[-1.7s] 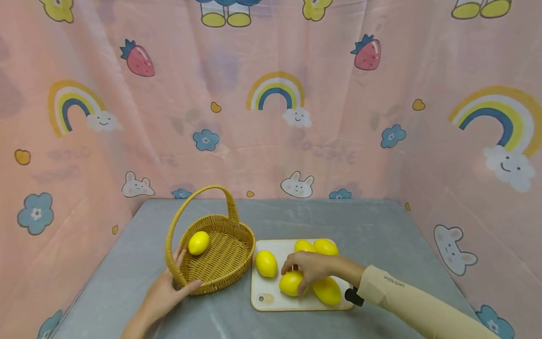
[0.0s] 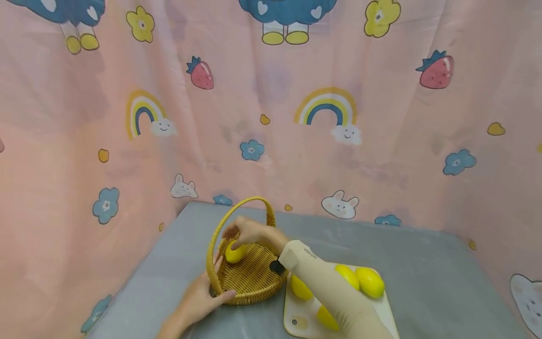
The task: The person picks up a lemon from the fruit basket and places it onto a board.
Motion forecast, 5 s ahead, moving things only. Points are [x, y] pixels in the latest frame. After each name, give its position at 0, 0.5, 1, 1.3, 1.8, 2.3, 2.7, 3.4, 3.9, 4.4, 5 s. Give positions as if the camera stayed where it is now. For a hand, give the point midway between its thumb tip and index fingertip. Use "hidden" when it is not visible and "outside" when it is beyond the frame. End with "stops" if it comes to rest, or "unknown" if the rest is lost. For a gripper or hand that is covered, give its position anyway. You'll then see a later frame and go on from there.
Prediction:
yellow lemon: [235, 251] [235, 252] [238, 256] [239, 257] [249, 248] [279, 246] [313, 255] [324, 270] [324, 276] stops
right hand: [235, 243] [237, 250] [239, 255] [240, 257] [250, 247] [280, 244] [313, 252] [323, 267] stops

